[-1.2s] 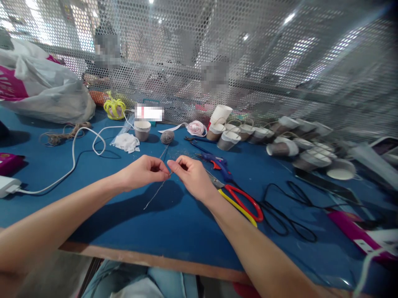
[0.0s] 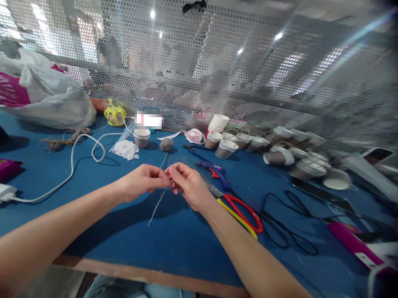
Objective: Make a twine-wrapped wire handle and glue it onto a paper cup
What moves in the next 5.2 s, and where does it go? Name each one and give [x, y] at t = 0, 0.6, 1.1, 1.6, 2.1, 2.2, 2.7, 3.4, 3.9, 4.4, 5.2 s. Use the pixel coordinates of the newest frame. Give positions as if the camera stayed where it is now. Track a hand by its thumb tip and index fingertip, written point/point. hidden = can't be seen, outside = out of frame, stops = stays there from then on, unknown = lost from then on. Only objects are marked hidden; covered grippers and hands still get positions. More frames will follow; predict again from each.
thin twisted metal wire: [162, 195] [163, 192] [165, 195] [162, 187] [163, 192] [165, 195] [170, 182] [170, 182] [165, 191] [163, 193] [168, 194]
ball of brown twine: [166, 145] [166, 145] [167, 144] [168, 140] [169, 135] stops
left hand: [172, 182]/[165, 187] [170, 183]/[164, 186] [171, 185]/[163, 188] [168, 175]/[160, 180] [170, 180]/[162, 185] [172, 186]/[164, 190] [169, 185]/[165, 188] [167, 183]/[166, 187] [174, 187]/[168, 188] [172, 189]/[169, 188] [173, 189]/[171, 190]
right hand: [169, 167]/[169, 176] [168, 167]/[171, 176] [167, 150]/[167, 141] unknown

